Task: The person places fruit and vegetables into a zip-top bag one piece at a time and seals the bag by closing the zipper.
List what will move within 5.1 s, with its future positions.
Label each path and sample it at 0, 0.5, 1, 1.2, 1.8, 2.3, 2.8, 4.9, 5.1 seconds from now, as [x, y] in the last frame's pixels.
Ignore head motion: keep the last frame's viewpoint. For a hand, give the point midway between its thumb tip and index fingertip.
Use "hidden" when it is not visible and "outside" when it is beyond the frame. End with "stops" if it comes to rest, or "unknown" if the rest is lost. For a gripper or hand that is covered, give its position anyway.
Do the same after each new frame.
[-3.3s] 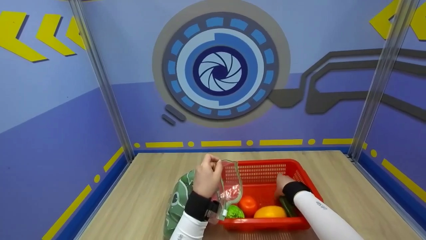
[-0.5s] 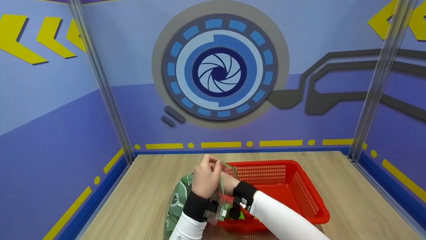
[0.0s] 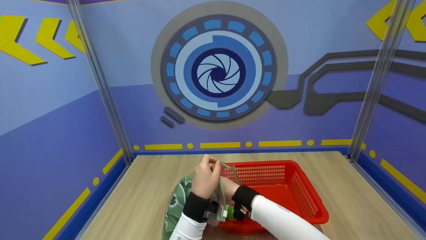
red tomato: [247, 207] [247, 207] [247, 207] [247, 207] [246, 205] [247, 202] [251, 176] hidden hidden

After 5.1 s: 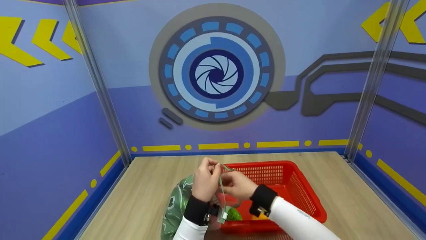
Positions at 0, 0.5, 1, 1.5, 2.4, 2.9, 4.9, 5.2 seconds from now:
small green cabbage: [233, 215] [233, 215] [233, 215] [233, 217] [235, 197] [246, 173] hidden hidden
right hand: [220, 189] [245, 191] [228, 201] [224, 213] [234, 204] [242, 176] [210, 182] [213, 183]

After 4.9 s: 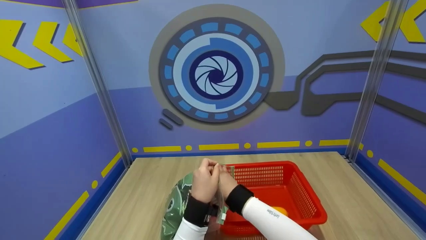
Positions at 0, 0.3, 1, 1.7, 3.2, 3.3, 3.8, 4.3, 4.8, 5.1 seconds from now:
yellow-orange mango: [278, 212] [278, 212] [278, 212] [272, 216] [271, 207] [269, 202] [250, 182] [227, 182] [215, 187] [210, 212]
right hand: [210, 183] [213, 184] [249, 184] [261, 212] [264, 200] [262, 195] [247, 168] [228, 169] [217, 177] [217, 179]

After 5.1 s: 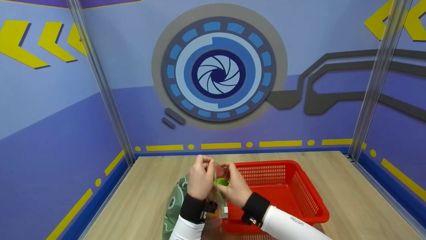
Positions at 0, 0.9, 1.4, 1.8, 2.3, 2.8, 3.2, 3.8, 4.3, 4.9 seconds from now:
green patterned zip-top bag: [194, 204] [202, 200] [190, 191] [191, 190] [189, 191] [191, 191] [192, 193] [192, 195] stops
light green cucumber: hidden hidden [194, 215] [194, 215] [192, 216] [184, 217] [184, 217] [184, 219] [184, 221] [184, 217]
red tomato: hidden [215, 196] [205, 194] [205, 195] [206, 197] [200, 204] [199, 208] [200, 206] [201, 209] [201, 210]
small green cabbage: [222, 183] [216, 182] [198, 174] [199, 175] [200, 177] [200, 182] [203, 187] [201, 183] [202, 185] [202, 187]
yellow-orange mango: [212, 209] [207, 201] [187, 193] [186, 194] [189, 194] [184, 194] [185, 194] [184, 196] stops
left hand: [215, 163] [203, 158] [170, 143] [162, 148] [185, 190] [177, 184] [177, 180] [178, 184] [176, 188] [179, 183]
right hand: [219, 177] [237, 186] [211, 160] [209, 157] [210, 158] [194, 161] [172, 176] [191, 162] [211, 151] [206, 166]

